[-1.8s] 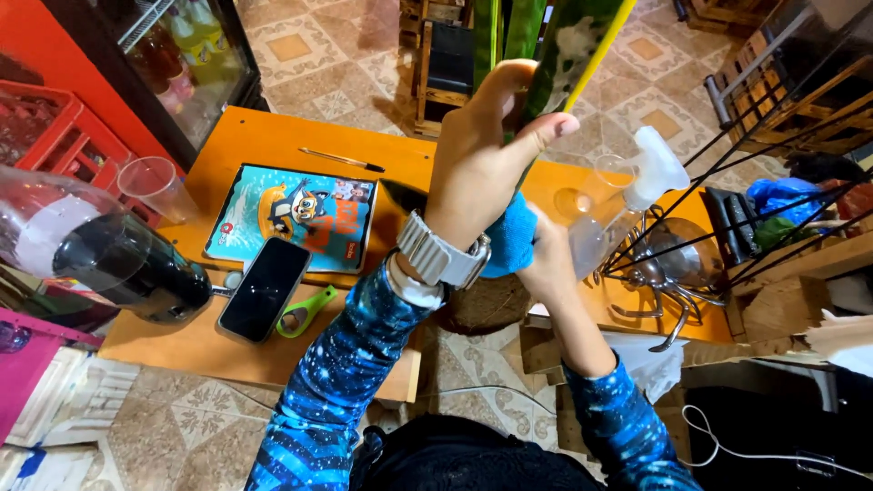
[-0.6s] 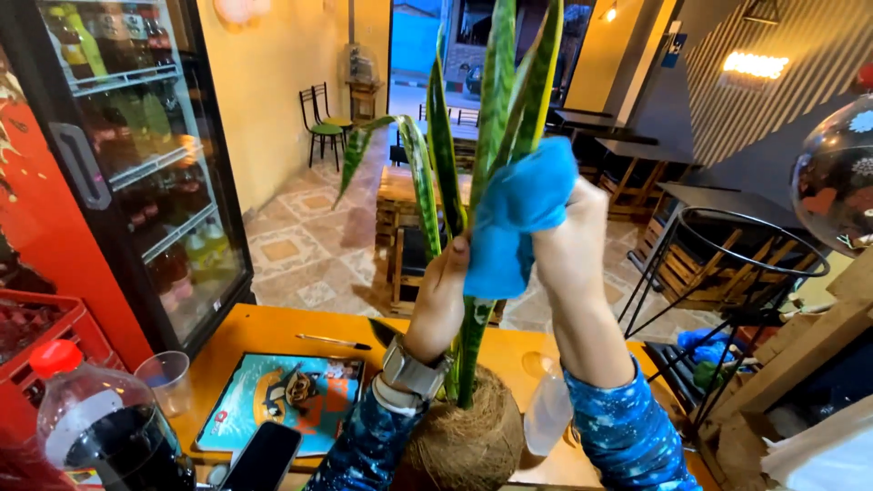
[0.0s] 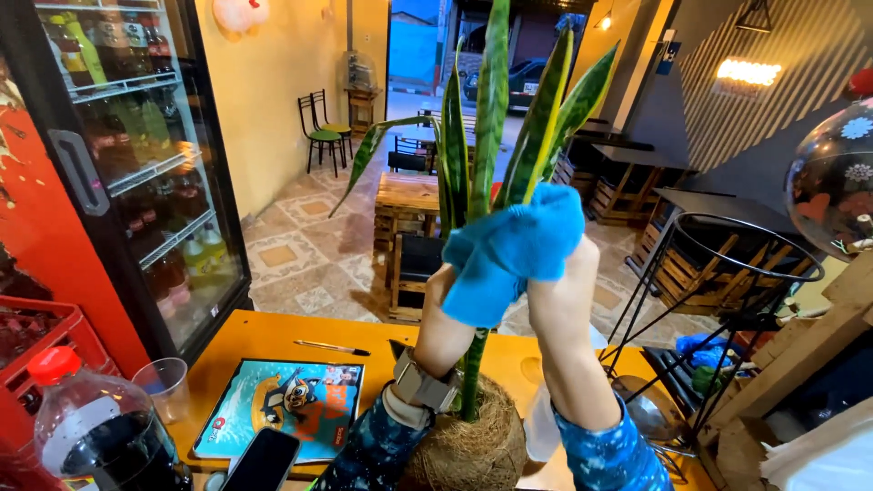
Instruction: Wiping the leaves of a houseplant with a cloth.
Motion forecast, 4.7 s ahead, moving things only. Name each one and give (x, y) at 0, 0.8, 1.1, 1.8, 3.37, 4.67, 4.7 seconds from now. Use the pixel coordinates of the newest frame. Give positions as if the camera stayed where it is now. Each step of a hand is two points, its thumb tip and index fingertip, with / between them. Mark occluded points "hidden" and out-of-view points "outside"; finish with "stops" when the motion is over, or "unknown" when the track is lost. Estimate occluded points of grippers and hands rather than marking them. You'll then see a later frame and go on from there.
blue cloth: (513, 248) (544, 253) (579, 182) (593, 161) (777, 120) (568, 166) (577, 144)
left hand: (479, 262)/(497, 247) (511, 278)/(515, 261) (520, 281)/(524, 268) (526, 288)/(523, 249) (514, 279)/(487, 222) (529, 291)/(511, 247) (531, 291)/(511, 248)
right hand: (533, 218)/(524, 217) (569, 222)/(559, 227) (607, 155)/(594, 164) (604, 134)/(602, 144) (831, 92)/(799, 89) (584, 115)/(570, 121) (593, 92)/(577, 99)

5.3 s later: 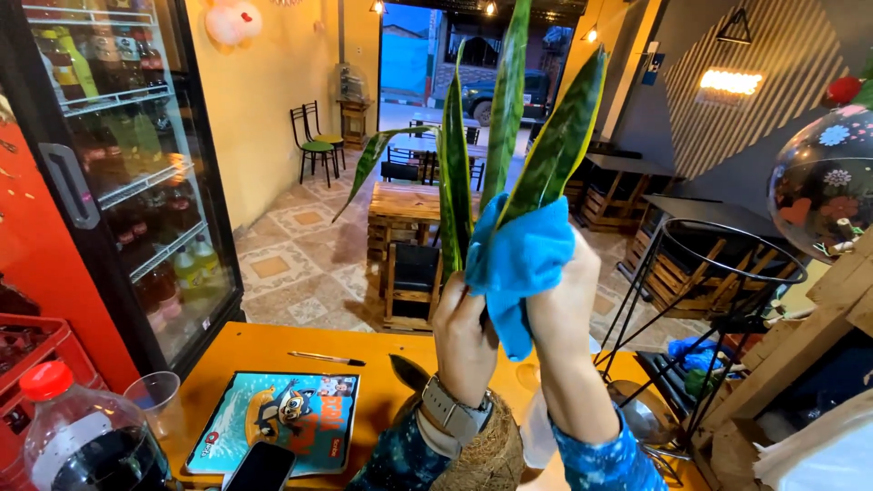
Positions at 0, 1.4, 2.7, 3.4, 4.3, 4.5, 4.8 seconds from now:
blue cloth: (518, 262) (583, 182) (598, 192) (548, 274) (718, 179) (626, 284) (605, 327)
left hand: (497, 297)/(499, 271) (524, 311)/(503, 287) (525, 317)/(503, 264) (496, 311)/(483, 254) (509, 302)/(481, 243) (506, 297)/(478, 238) (496, 303)/(465, 244)
right hand: (526, 234)/(516, 234) (639, 143)/(603, 122) (641, 141)/(623, 114) (566, 215)/(558, 186) (793, 103)/(748, 67) (698, 227)/(646, 194) (617, 277)/(592, 240)

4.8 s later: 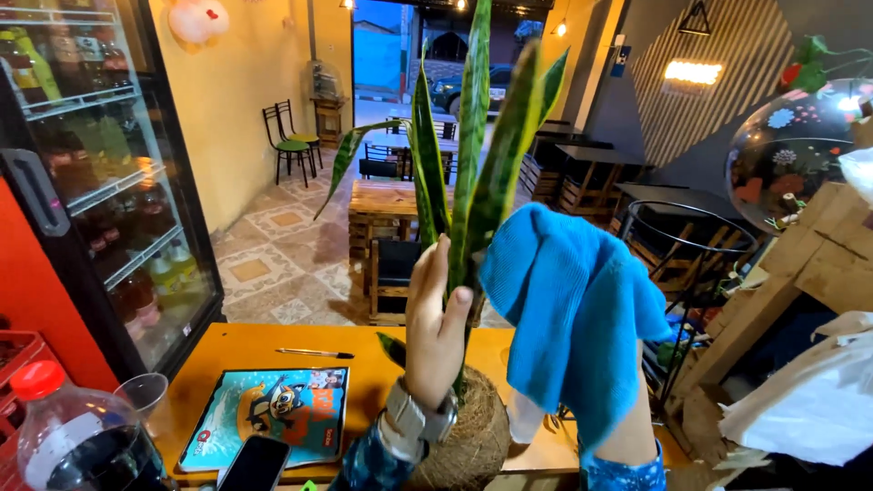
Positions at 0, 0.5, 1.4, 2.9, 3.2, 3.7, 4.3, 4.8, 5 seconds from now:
blue cloth: (573, 307) (406, 227) (506, 177) (469, 322) (469, 342) (471, 363) (465, 377) (466, 359) (468, 343)
left hand: (473, 288)/(442, 235) (403, 203)/(400, 181) (522, 158)/(528, 123) (477, 311)/(467, 280) (477, 340)/(462, 303) (475, 370)/(457, 334) (466, 385)/(453, 346) (484, 349)/(463, 305) (486, 333)/(468, 286)
right hand: (582, 260)/(559, 228) (534, 261)/(562, 199) (526, 211)/(516, 217) (514, 225)/(512, 196) (517, 224)/(511, 197) (520, 224)/(518, 197) (518, 218)/(519, 195) stops

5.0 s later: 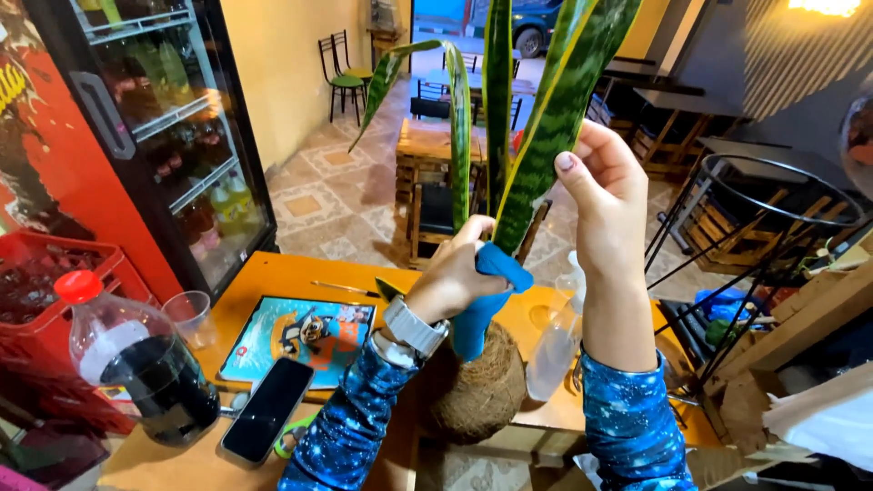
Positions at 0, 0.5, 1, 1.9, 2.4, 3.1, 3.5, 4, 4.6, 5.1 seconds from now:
blue cloth: (488, 289) (508, 226) (505, 60) (498, 338) (586, 288) (563, 110) (520, 254) (484, 321) (496, 305) (562, 185)
left hand: (507, 281)/(495, 229) (525, 213)/(523, 158) (500, 40)/(482, 12) (454, 331)/(485, 272) (529, 289)/(520, 229) (528, 134)/(537, 92) (542, 155)/(538, 99) (526, 152)/(531, 127) (528, 149)/(522, 138) (528, 153)/(561, 134)
right hand: (560, 156)/(565, 120) (560, 152)/(564, 116) (587, 145)/(591, 102) (509, 402)/(535, 360) (576, 292)/(591, 265) (549, 122)/(545, 91) (503, 253)/(508, 231) (475, 329)/(479, 292) (478, 308)/(481, 277) (547, 177)/(549, 157)

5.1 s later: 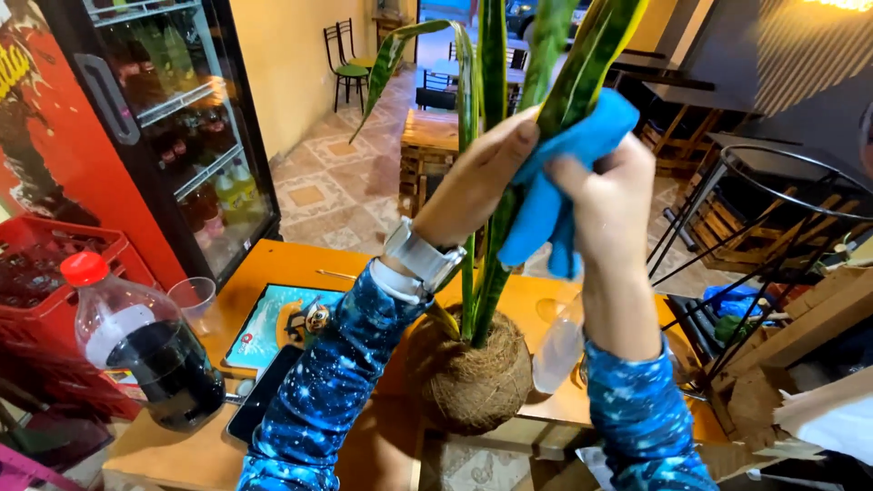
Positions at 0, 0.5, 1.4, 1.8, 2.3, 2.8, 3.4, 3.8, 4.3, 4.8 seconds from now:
blue cloth: (566, 170) (611, 41) (478, 189) (486, 243) (487, 308) (561, 267) (513, 342) (467, 377) (465, 366) (591, 313)
snake plant in round coir pot: (491, 245) (491, 245) (491, 245) (491, 245) (491, 245) (491, 245) (473, 261) (478, 264) (480, 251) (503, 209)
left hand: (532, 136)/(566, 118) (578, 199)/(532, 97) (496, 211)/(494, 191) (498, 221)/(437, 164) (492, 222)/(475, 196) (493, 226)/(468, 187) (468, 364)/(425, 327) (422, 331)/(409, 303) (407, 314)/(403, 302) (527, 223)/(530, 183)
right hand: (551, 163)/(553, 143) outside (492, 203)/(478, 175) (485, 256)/(476, 229) (488, 313)/(473, 288) (553, 276)/(555, 274) (521, 346)/(520, 330) (475, 388)/(476, 382) (479, 375)/(475, 362) (615, 317)/(582, 283)

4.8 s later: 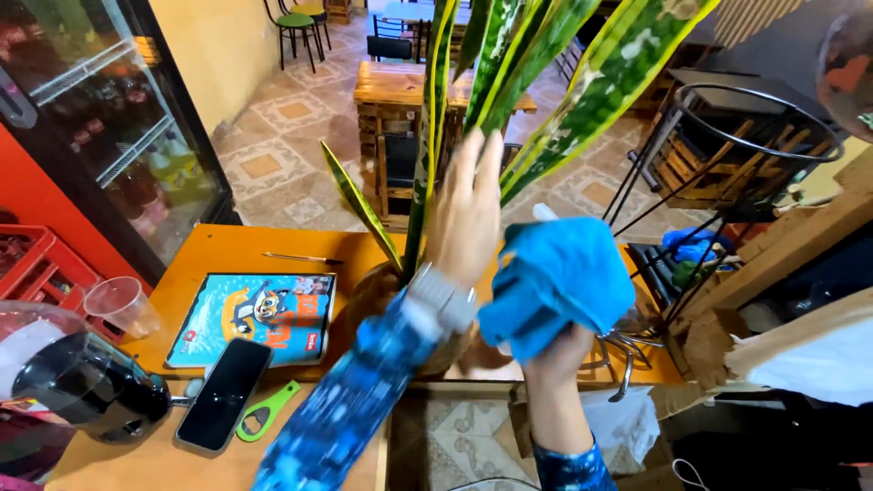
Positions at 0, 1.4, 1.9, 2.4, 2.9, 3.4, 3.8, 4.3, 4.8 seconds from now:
blue cloth: (557, 284) (597, 88) outside outside (570, 17) outside outside outside (692, 18)
left hand: (487, 187)/(487, 140) (497, 196)/(499, 173) (478, 196)/(480, 171) (513, 153)/(507, 117) (507, 155)/(503, 104) (507, 164)/(500, 111) (505, 156)/(510, 95) (489, 160)/(486, 95) (474, 144)/(485, 106)
right hand: (581, 287)/(547, 251) (580, 101)/(611, 56) outside outside outside outside outside unknown

